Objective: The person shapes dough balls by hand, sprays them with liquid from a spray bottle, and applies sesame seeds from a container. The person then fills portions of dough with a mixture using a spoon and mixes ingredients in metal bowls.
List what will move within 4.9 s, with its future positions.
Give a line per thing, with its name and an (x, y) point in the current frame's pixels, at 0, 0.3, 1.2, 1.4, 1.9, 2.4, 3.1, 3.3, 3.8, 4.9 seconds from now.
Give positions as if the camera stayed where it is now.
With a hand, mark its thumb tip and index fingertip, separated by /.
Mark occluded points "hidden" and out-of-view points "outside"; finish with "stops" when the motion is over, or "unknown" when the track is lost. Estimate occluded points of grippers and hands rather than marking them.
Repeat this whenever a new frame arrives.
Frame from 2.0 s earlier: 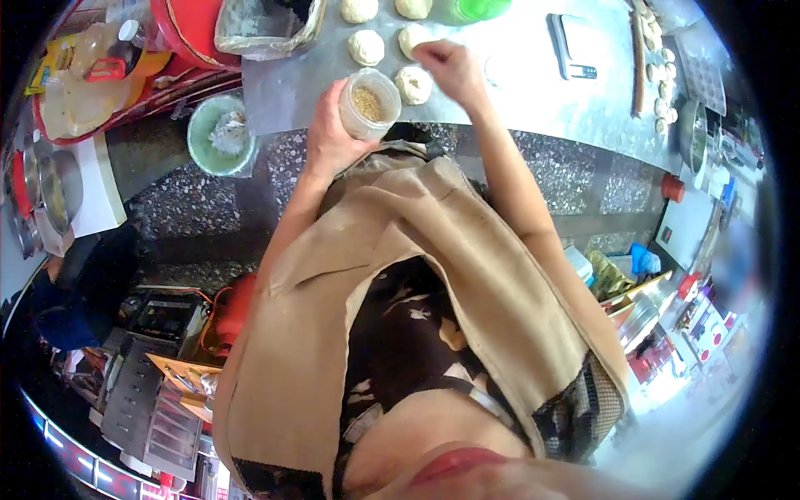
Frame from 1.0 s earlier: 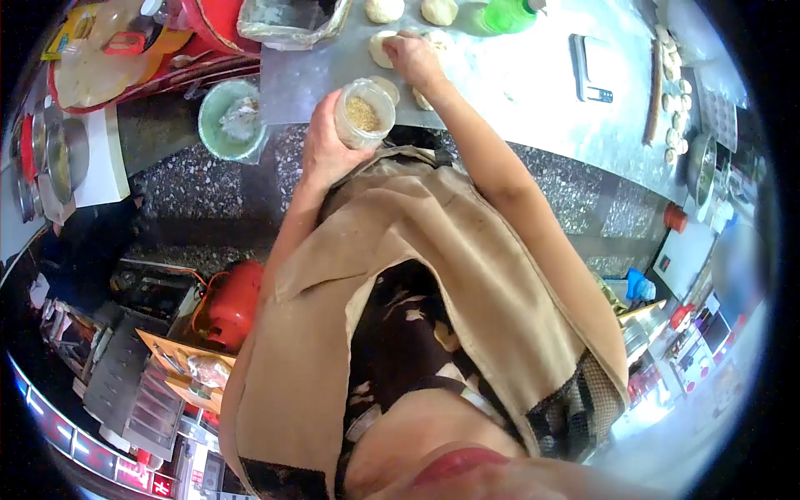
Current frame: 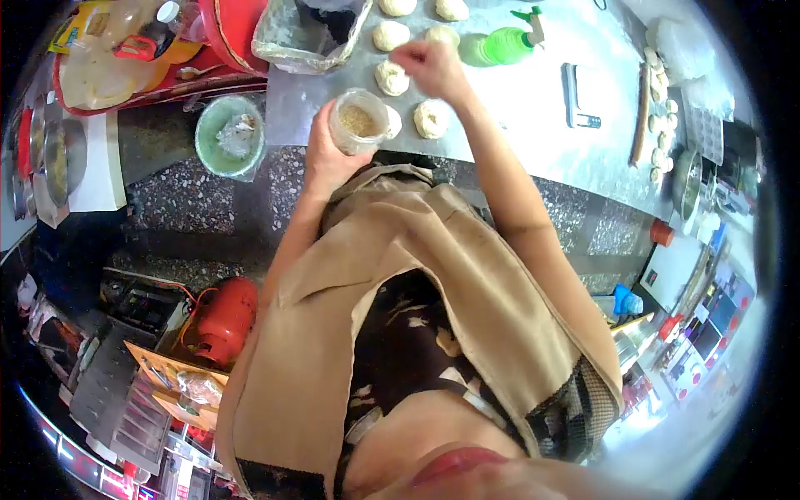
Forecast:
clear plastic sesame seed container: (359, 121) (332, 127) (374, 118) (383, 132) (372, 119) (373, 110) (387, 96) (401, 97) (391, 74) (414, 69)
left hand: (373, 145)/(334, 101) (350, 152)/(307, 113) (378, 149)/(352, 95) (387, 157)/(376, 102) (380, 146)/(345, 96) (386, 135)/(344, 92) (400, 122)/(369, 69) (407, 123)/(392, 64) (402, 106)/(362, 53) (424, 99)/(387, 40)
right hand: (397, 61)/(395, 57) (387, 32)/(389, 31) (414, 93)/(408, 86) (390, 137)/(390, 134) (458, 2)/(459, 2) outside (407, 105)/(402, 102) (414, 105)/(413, 103) outside outside

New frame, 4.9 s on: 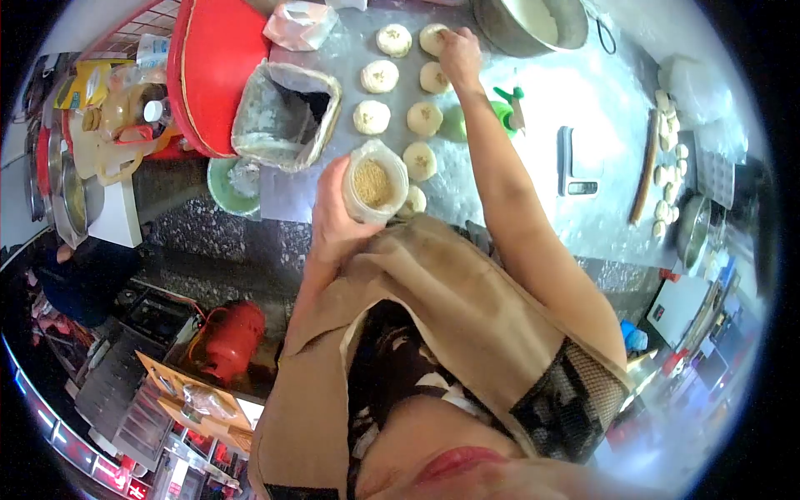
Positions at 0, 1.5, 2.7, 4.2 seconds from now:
clear plastic sesame seed container: (374, 182) (264, 357) hidden hidden
left hand: (384, 211)/(346, 155) (273, 360)/(273, 294) (263, 136)/(255, 129) (581, 284)/(586, 281)
right hand: (449, 40)/(445, 31) (266, 370)/(222, 357) (383, 244)/(377, 240) (613, 274)/(609, 271)

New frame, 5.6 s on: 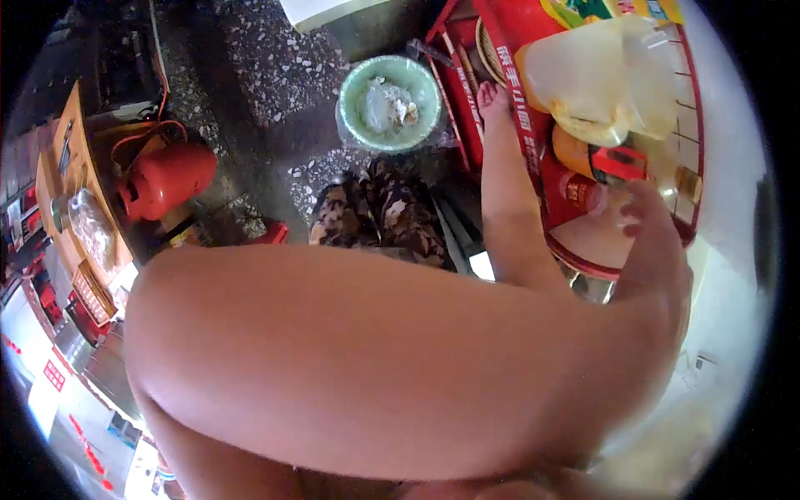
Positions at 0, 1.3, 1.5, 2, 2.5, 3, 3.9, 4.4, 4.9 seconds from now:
steel bowl of pale filling: hidden (345, 94) (315, 128) (387, 301) (471, 404) (480, 440) (551, 399) (567, 389) (567, 389)
metal spoon: hidden (365, 65) (336, 80) hidden hidden hidden (529, 429) (541, 402) (529, 406)
shallow round brown dish: (489, 52) (481, 87) (477, 65) (489, 84) (502, 108) (502, 108) hidden hidden hidden
left hand: (549, 289)/(554, 265) (311, 125)/(308, 121) (275, 177)/(272, 166) (327, 302)/(317, 251) (441, 391)/(468, 376) (473, 433)/(495, 423) (562, 389)/(567, 384) (563, 413)/(569, 414) (551, 405)/(557, 396)
right hand: (507, 82)/(494, 83) (492, 129)/(491, 122) (488, 93)/(481, 90) (411, 247)/(419, 242) (466, 423)/(475, 426) (467, 434)/(468, 433) (528, 430)/(521, 427) (533, 406)/(531, 402) (533, 426)/(536, 429)

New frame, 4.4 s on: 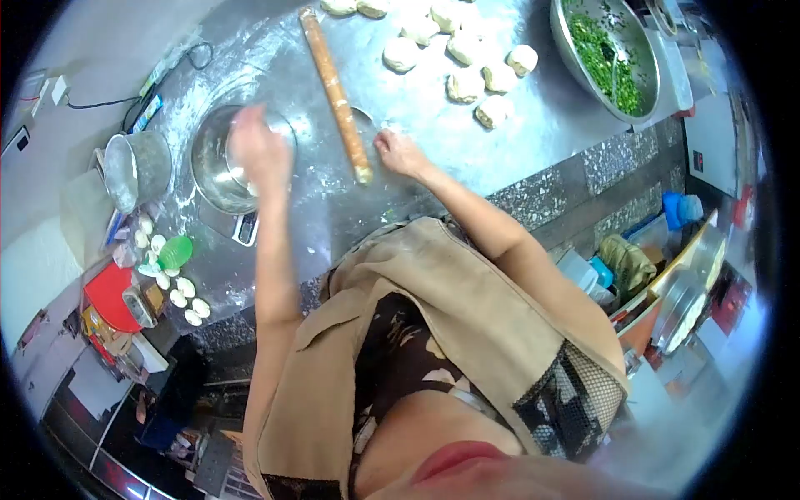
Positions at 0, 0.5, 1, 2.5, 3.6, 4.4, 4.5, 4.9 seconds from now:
metal spoon: (365, 120) (367, 158) stops
white dough portion: (400, 54) (403, 54) (383, 95) (380, 99) (341, 87) (208, 373) (208, 381) (176, 335)
left hand: (271, 129)/(263, 105) (407, 56)/(381, 49) (380, 91)/(374, 82) (369, 94)/(370, 88) (339, 91)/(330, 80) (219, 333)/(203, 368) (227, 367)/(220, 395) (160, 340)/(139, 310)
right hand: (377, 142)/(379, 141) (503, 78)/(516, 64) (477, 89)/(480, 63) outside (354, 80)/(345, 75) (216, 358)/(175, 382) (213, 343)/(172, 359) (183, 313)/(180, 287)

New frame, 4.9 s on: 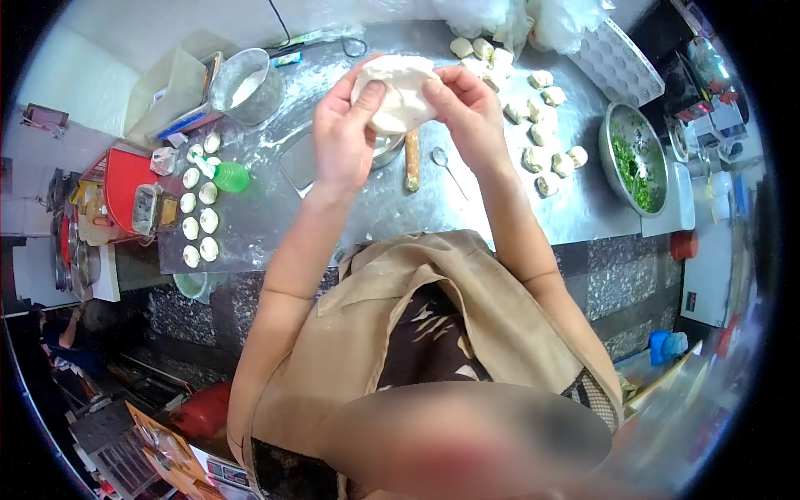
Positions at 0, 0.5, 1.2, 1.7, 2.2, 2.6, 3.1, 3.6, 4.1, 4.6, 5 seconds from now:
white dough portion: (396, 92) (418, 115) (415, 119) (415, 153) (420, 127) (427, 126) (422, 129) (425, 133) (418, 128) (409, 139) (395, 134)
left hand: (376, 86)/(380, 61) (386, 87)/(409, 94) (387, 87)/(400, 96) (408, 118)/(445, 134) (418, 129)/(406, 111) (421, 116)/(417, 99) (422, 117)/(420, 104) (426, 128)/(427, 113) (414, 128)/(414, 111) (408, 133)/(402, 120) (396, 137)/(390, 121)
right hand: (431, 82)/(424, 79) (434, 85)/(428, 87) (433, 104)/(423, 107) (431, 145)/(424, 123) (438, 116)/(432, 114) (446, 120)/(439, 111) (439, 121)/(434, 111) (438, 126)/(432, 115) (433, 129)/(426, 118) (422, 139)/(425, 132) (404, 143)/(409, 140)

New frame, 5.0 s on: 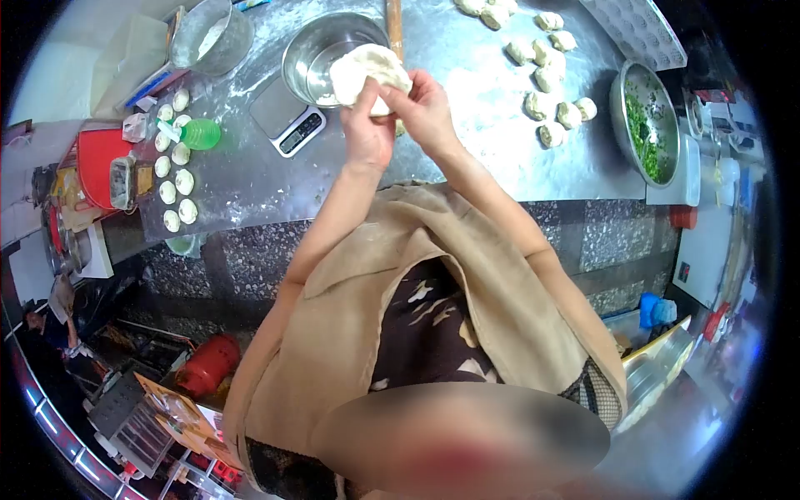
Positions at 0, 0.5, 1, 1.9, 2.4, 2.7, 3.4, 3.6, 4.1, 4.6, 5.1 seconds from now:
metal spoon: (449, 127) (449, 127) (440, 117) (355, 92) (369, 86) (362, 62) (364, 38) (372, 68) (353, 96) (346, 64) (369, 59)
white dough portion: (370, 77) (347, 136) (295, 84) (300, 94) (290, 92) (330, 80) (321, 70) (320, 78) (281, 107) (311, 80) (313, 75)
left hand: (370, 82)/(364, 62) (351, 135)/(343, 121) (292, 78)/(289, 71) (290, 87)/(298, 78) (264, 88)/(281, 75) (287, 74)/(323, 57) (278, 66)/(312, 48) (286, 68)/(314, 58) (253, 103)/(268, 92) (282, 70)/(303, 61) (284, 65)/(306, 57)
right hand: (381, 88)/(388, 84) (362, 141)/(369, 140) (442, 126)/(451, 125) (362, 90)/(359, 93) (384, 70)/(376, 73) (376, 56)/(372, 53) (381, 56)/(372, 46) (381, 61)/(373, 58) (357, 88)/(358, 86) (364, 64)/(355, 57) (388, 69)/(373, 56)

